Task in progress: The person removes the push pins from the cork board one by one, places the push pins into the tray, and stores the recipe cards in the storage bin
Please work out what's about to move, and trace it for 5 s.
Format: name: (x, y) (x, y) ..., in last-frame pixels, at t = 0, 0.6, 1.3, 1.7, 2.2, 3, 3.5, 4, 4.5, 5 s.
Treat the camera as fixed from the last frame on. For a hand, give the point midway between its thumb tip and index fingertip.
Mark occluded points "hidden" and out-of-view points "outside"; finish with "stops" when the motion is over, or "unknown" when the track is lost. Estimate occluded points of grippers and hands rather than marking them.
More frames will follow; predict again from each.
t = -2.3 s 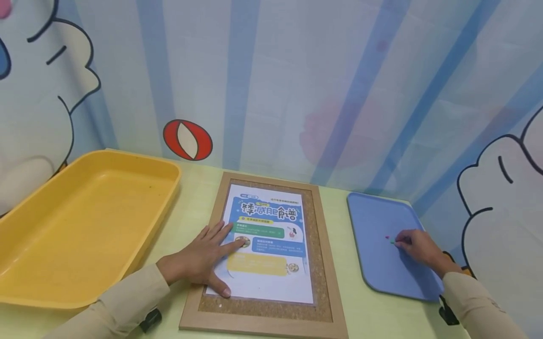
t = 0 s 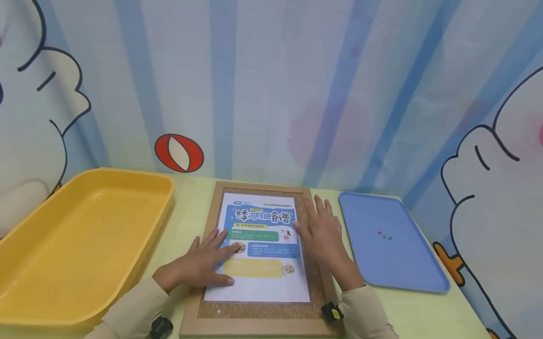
left hand: (240, 256) (239, 219) (251, 239) (252, 248) (248, 266) (250, 274) (250, 275) (251, 275) (250, 275) (248, 260)
right hand: (296, 205) (294, 205) (288, 217) (286, 223) (283, 234) (284, 241) (286, 217) (286, 210) (296, 226) (302, 226)

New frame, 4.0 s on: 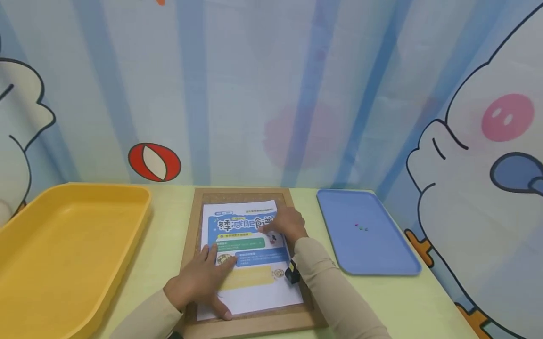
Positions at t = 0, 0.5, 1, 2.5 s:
laminated recipe cards: (246, 256) (246, 254) (248, 252) (210, 240)
left hand: (236, 277) (235, 278) (232, 263) (170, 231)
right hand: (267, 211) (278, 226) (284, 225) (260, 216)

